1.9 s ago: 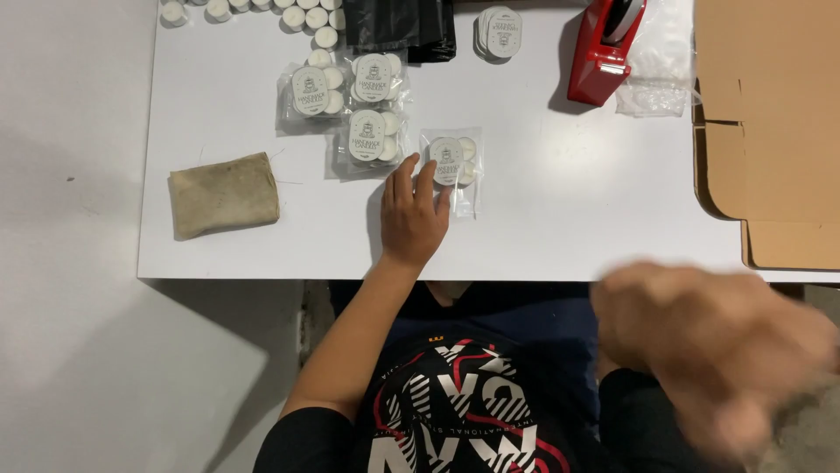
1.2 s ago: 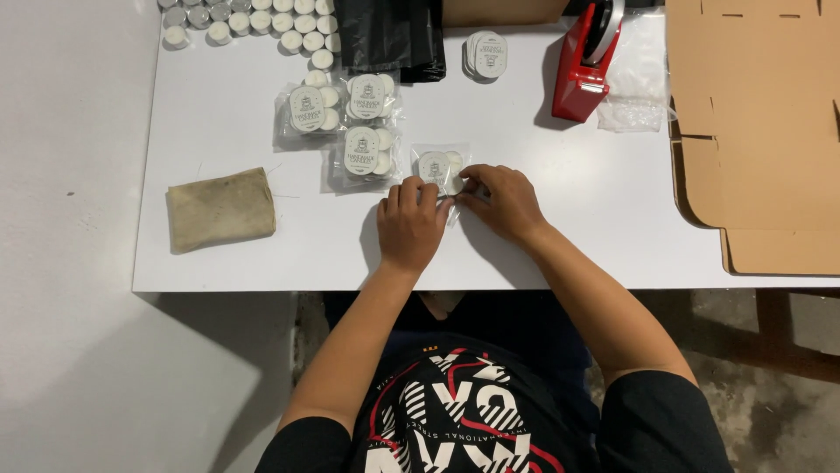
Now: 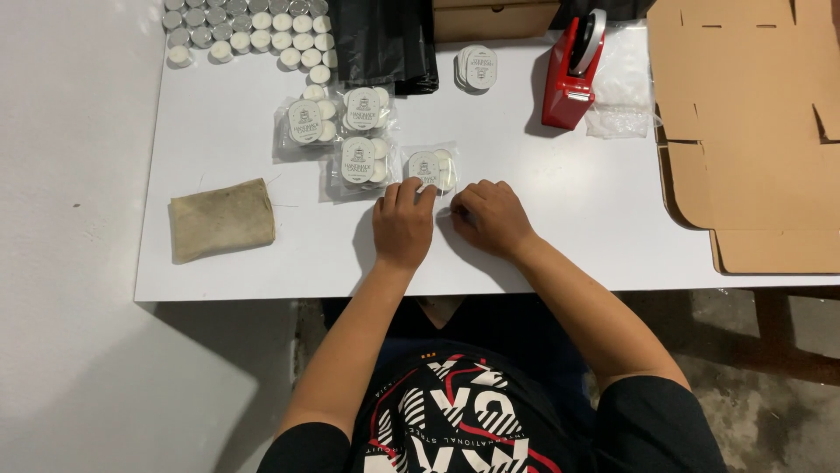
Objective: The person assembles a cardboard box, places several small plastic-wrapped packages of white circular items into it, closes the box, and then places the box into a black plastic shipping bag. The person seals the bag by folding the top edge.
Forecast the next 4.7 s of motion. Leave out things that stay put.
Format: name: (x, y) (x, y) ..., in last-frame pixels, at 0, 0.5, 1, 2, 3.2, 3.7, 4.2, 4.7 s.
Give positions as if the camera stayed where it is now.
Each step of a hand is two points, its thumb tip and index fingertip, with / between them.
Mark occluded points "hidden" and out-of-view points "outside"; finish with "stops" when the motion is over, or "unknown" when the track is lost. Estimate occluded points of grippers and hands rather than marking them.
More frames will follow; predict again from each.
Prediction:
clear packet of white tealights with label: (429, 171) (437, 170) (435, 168) (435, 170) (435, 172) (436, 173) (447, 196) (463, 218)
left hand: (423, 199)/(428, 192) (424, 198)/(432, 193) (425, 197)/(431, 191) (435, 196)/(436, 189) (413, 224)/(423, 214) (424, 213)/(433, 213) (426, 211)/(427, 212) (454, 197)/(447, 187)
right hand: (455, 217)/(459, 207) (453, 217)/(458, 208) (459, 215)/(452, 182) (462, 200)/(468, 188) (480, 215)/(459, 196) (480, 204)/(473, 199) (473, 201)/(466, 198) (492, 183)/(485, 180)

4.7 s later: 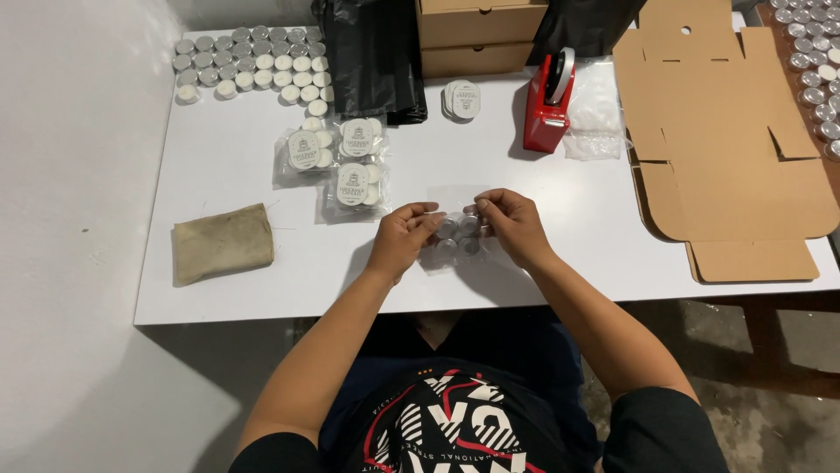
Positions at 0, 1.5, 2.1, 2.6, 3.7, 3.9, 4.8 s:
left hand: (445, 217)/(438, 207) (426, 217)/(428, 213) (424, 226)/(427, 223) (425, 248)/(427, 246) (454, 271)/(458, 252) (454, 265)/(456, 247) (452, 259)/(451, 242)
right hand: (480, 203)/(473, 201) (467, 214)/(464, 199) (472, 222)/(465, 215) (477, 244)/(472, 239) (478, 243)/(472, 235) (536, 155)/(540, 136) (557, 111)/(553, 114)

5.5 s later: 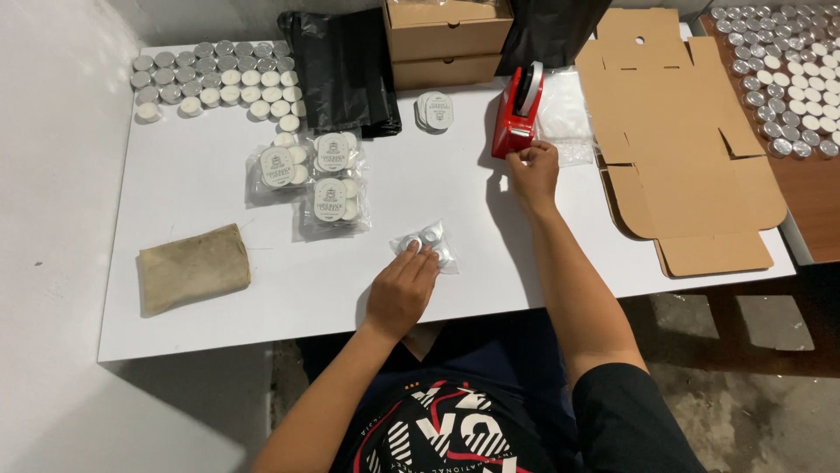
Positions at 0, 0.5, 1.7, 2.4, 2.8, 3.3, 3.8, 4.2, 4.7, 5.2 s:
clear packet of white tealights with label: (424, 248) (418, 250) (413, 255) (422, 256) (429, 256) (423, 272) (434, 264) (438, 267) (428, 268) (430, 276)
left hand: (437, 270)/(435, 255) (429, 269)/(430, 261) (418, 275)/(420, 277) (425, 277)/(421, 278) (426, 287)/(427, 260) (414, 300)/(422, 284) (423, 262)/(431, 260) (419, 266)/(432, 258) (407, 258)/(429, 256) (407, 255)/(431, 256)
right hand: (514, 157)/(517, 162) (441, 244)/(438, 243) (428, 255)/(439, 236) (436, 280)/(427, 253) (442, 285)/(431, 253) (437, 293)/(440, 294) (451, 237)/(449, 232) (455, 251)/(450, 242) (450, 265)/(446, 267) (452, 256)/(448, 261)

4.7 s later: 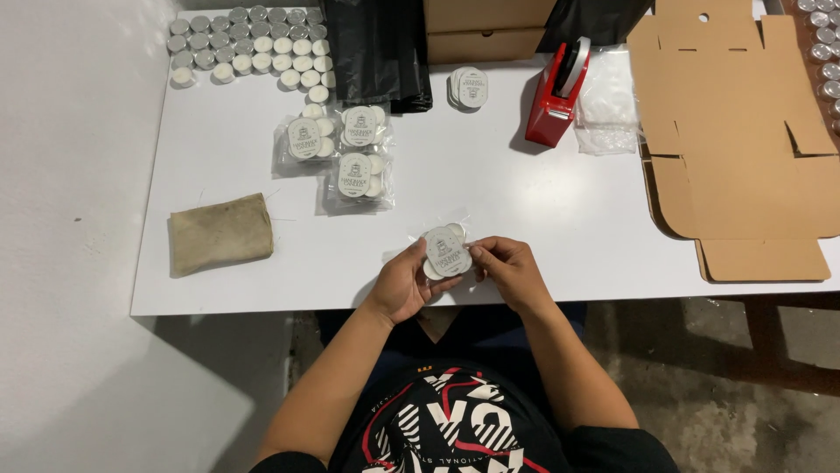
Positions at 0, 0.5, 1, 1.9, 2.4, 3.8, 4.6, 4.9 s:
clear packet of white tealights with label: (446, 251) (447, 259) (445, 259) (361, 168) stops
brown folding cardboard box: (732, 143) (732, 143) (732, 143) (732, 143) (736, 140) (661, 136) (492, 190) (477, 190)
left hand: (425, 239)/(448, 239) (426, 236)/(450, 239) (425, 236)/(449, 237) (352, 159)/(344, 143) (427, 249)/(422, 241) (554, 329)/(539, 131) (400, 203)/(400, 170) (412, 162)/(403, 107)
right hand: (469, 249)/(465, 251) (472, 240)/(467, 245) (476, 242)/(471, 240) (476, 252)/(470, 242) (652, 203)/(692, 194) (562, 329)/(565, 321) (595, 146)/(641, 109) (572, 147)/(585, 116)

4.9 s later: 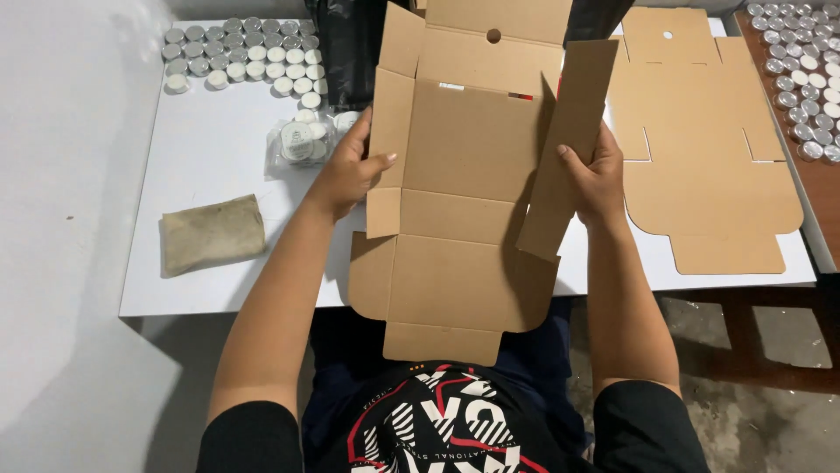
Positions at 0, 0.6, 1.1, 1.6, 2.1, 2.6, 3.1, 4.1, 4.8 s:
brown folding cardboard box: (466, 187) (478, 193) (476, 197) (475, 209) (473, 216) (471, 217) (466, 216) (507, 180) (518, 245)
left hand: (404, 161)/(394, 110) (442, 102)/(457, 60) (435, 82)/(422, 59) (450, 119)/(439, 83) (388, 113)/(434, 86) (422, 126)/(435, 98) (436, 108)/(446, 122) (389, 71)/(384, 52) (418, 250)/(411, 230)
right hand: (554, 147)/(565, 118) (582, 124)/(600, 63) (573, 108)/(596, 67) (579, 109)/(567, 98) (617, 128)/(557, 107) (562, 139)/(544, 109) (572, 125)/(535, 120) (768, 297)/(730, 212) (655, 258)/(642, 244)

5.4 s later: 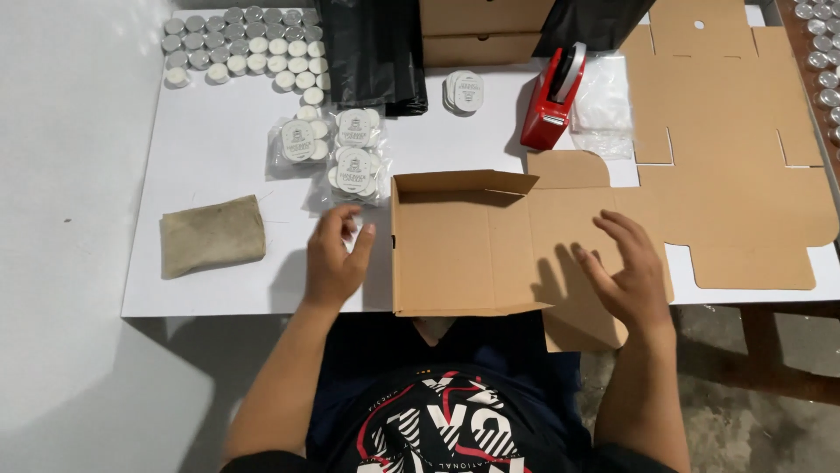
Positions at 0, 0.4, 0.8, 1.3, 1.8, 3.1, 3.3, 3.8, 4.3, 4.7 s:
clear packet of white tealights with label: (353, 171) (361, 171) (363, 175) (418, 180) (456, 215) (427, 232) (426, 242) (421, 216) (424, 212) (428, 211)
clear packet of white tealights with label: hidden hidden hidden (408, 200) (428, 243) (425, 258) (427, 257) hidden hidden hidden
left hand: (370, 228)/(359, 207) (378, 207)/(360, 165) (369, 197)/(359, 170) (410, 209)/(401, 173) (429, 242)/(417, 210) (404, 256)/(388, 222) (404, 257)/(388, 223) (404, 258)/(389, 226) (404, 258)/(388, 228) (366, 215)/(358, 183)
right hand: (582, 250)/(600, 217) (547, 246)/(562, 215) (547, 243)/(562, 213) (545, 244)/(559, 214) (542, 251)/(555, 215) (437, 276)/(416, 208) (439, 277)/(411, 212) (428, 247)/(420, 209) (437, 240)/(435, 204) (485, 229)/(484, 200)

